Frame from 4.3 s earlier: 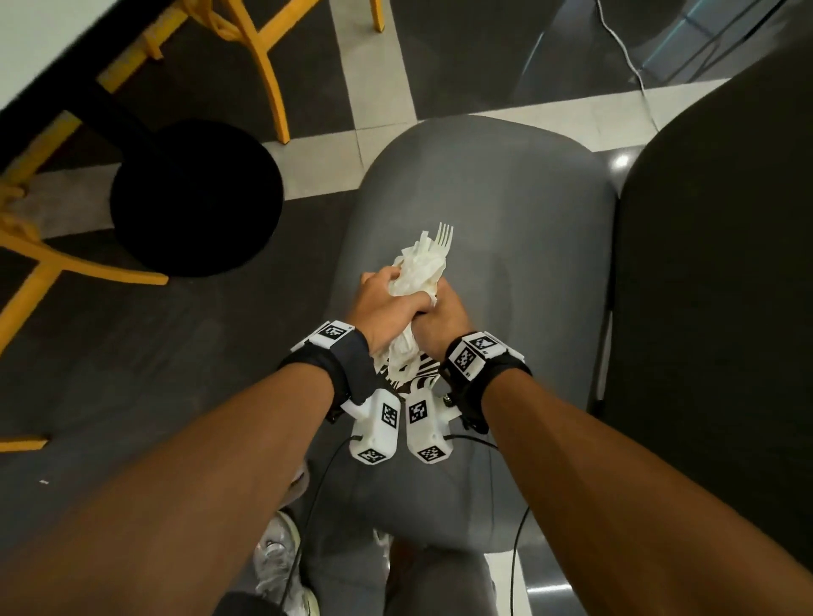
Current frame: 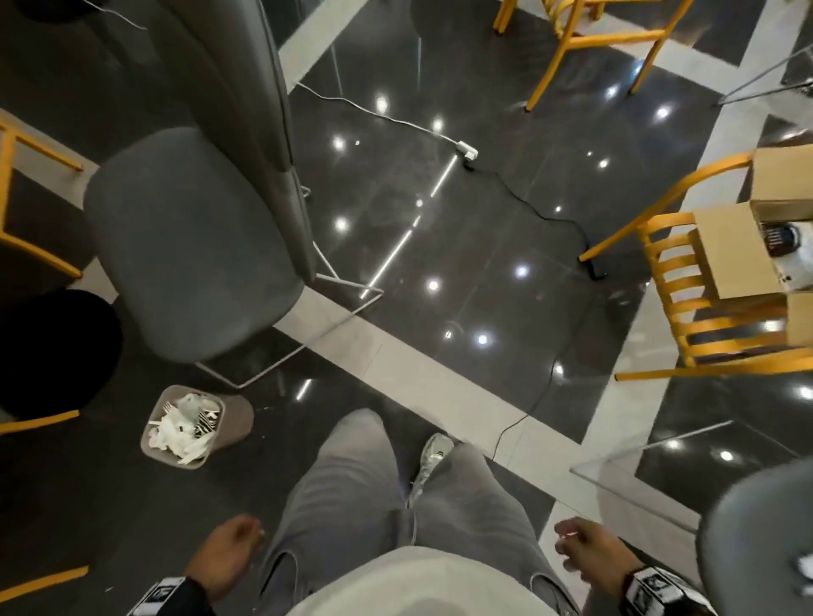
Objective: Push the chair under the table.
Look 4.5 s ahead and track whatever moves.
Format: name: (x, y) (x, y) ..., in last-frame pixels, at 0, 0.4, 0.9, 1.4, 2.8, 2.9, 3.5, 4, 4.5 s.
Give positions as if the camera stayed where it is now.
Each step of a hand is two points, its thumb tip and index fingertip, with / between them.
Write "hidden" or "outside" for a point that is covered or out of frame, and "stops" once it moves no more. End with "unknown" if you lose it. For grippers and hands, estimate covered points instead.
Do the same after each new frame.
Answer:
gray padded chair: (222, 216) (222, 216) (222, 216) (222, 216) (199, 200) (197, 197) (211, 240) (210, 243) (174, 251)
left hand: (257, 535)/(257, 545) (309, 428)/(312, 427) (289, 302)/(295, 297) (173, 76)/(191, 93) outside outside (157, 22)/(204, 71) (130, 36)/(173, 72) (28, 56)/(80, 99)
right hand: (567, 553)/(558, 548) (562, 410)/(556, 409) (482, 193)/(479, 198) (398, 103)/(392, 114) outside outside outside outside outside

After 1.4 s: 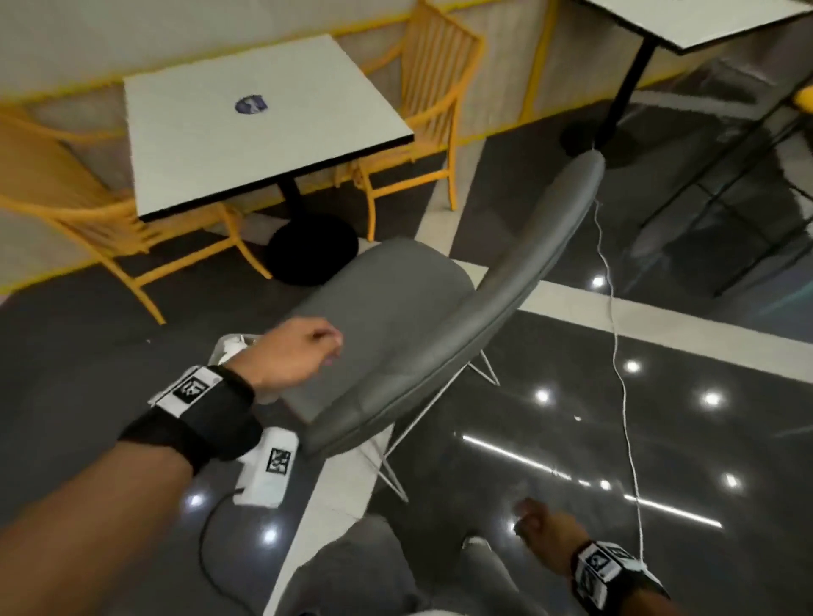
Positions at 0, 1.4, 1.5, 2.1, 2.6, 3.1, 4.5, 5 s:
gray padded chair: (426, 330) (415, 312) (418, 310) (381, 334) (379, 334) (365, 310) (338, 262) (334, 247)
left hand: (338, 342)/(343, 353) (443, 310)/(437, 357) (437, 309)/(429, 354) (311, 348)/(302, 387) (300, 329)/(294, 364) (262, 276)/(257, 308) (201, 151)/(201, 182) (199, 120)/(200, 150)
right hand: (514, 524)/(511, 511) (537, 209)/(550, 232) (535, 210)/(551, 234) (487, 258)/(521, 273) (484, 244)/(520, 261) (440, 207)/(471, 226) (354, 115)/(378, 131) (340, 90)/(364, 108)

